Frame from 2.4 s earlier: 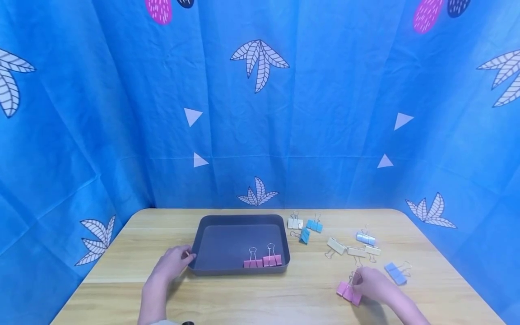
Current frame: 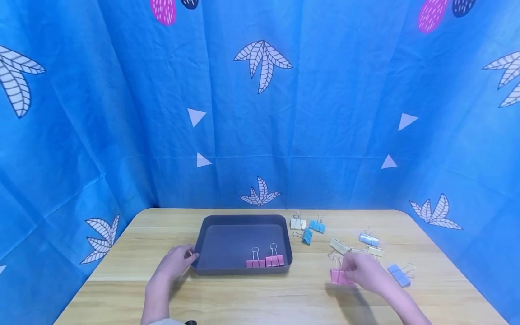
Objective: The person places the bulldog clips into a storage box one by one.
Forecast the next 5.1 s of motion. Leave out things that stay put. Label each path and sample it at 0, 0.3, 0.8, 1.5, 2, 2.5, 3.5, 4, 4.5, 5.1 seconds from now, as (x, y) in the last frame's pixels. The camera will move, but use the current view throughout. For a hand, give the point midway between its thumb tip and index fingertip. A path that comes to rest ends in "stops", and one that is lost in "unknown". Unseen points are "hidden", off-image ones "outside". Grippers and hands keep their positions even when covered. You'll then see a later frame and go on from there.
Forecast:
pink bulldog clip: (342, 277) (337, 273) (331, 268) (324, 262) (320, 260) (314, 257) (298, 251) (289, 251) (283, 250) (277, 250)
right hand: (342, 277) (337, 273) (331, 268) (323, 261) (320, 258) (313, 255) (297, 249) (288, 249) (282, 249) (276, 248)

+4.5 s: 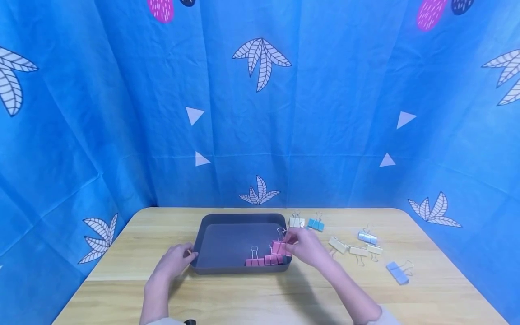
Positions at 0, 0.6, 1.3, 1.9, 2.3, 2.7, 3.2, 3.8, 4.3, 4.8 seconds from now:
pink bulldog clip: (282, 248) (276, 248) (266, 247) (259, 247) (254, 249) (246, 250) (239, 253) (233, 260) (234, 262) (235, 263)
right hand: (281, 247) (275, 246) (266, 245) (257, 246) (252, 248) (245, 249) (236, 252) (230, 257) (231, 263) (233, 254)

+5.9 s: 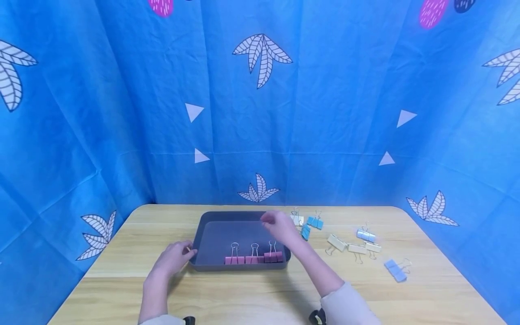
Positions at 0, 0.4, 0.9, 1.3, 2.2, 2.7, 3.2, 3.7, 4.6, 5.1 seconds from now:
teal bulldog clip: (306, 233) (306, 233) (306, 233) (304, 234) (297, 235) (298, 236) (298, 232) (294, 226) (284, 223) (281, 226)
right hand: (258, 224) (277, 216) (294, 218) (302, 226) (297, 231) (298, 231) (298, 227) (294, 222) (284, 219) (281, 222)

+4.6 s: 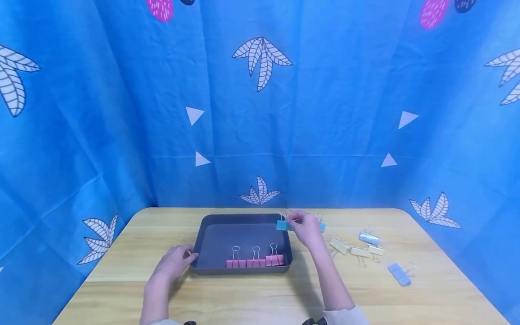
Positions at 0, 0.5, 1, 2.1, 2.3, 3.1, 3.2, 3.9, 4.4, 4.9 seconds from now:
teal bulldog clip: (284, 226) (282, 228) (280, 231) (275, 238) (276, 238) (275, 246) (275, 247) (276, 251) stops
right hand: (285, 221) (282, 224) (281, 227) (275, 234) (275, 234) (273, 240) (273, 242) (274, 245) (274, 245) (285, 227)

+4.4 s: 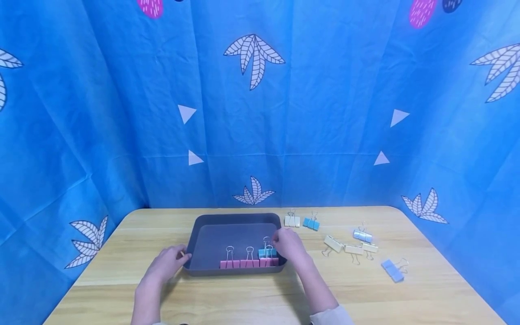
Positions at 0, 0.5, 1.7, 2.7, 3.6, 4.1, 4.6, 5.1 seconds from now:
pale yellow bulldog clip: (292, 221) hidden (290, 221) (290, 223) (289, 217) (278, 223) (275, 225) (270, 226)
right hand: (269, 244) (279, 225) (292, 218) (291, 219) (289, 214) (280, 220) (276, 220) (270, 221)

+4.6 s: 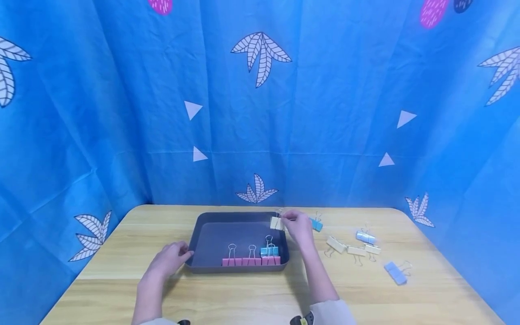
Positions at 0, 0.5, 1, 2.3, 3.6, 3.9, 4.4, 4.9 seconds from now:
pale yellow bulldog clip: (278, 224) (273, 225) (264, 229) (252, 244) (250, 251) stops
right hand: (279, 219) (274, 220) (264, 225) (251, 237) (256, 243) (259, 233) (278, 221) (304, 210)

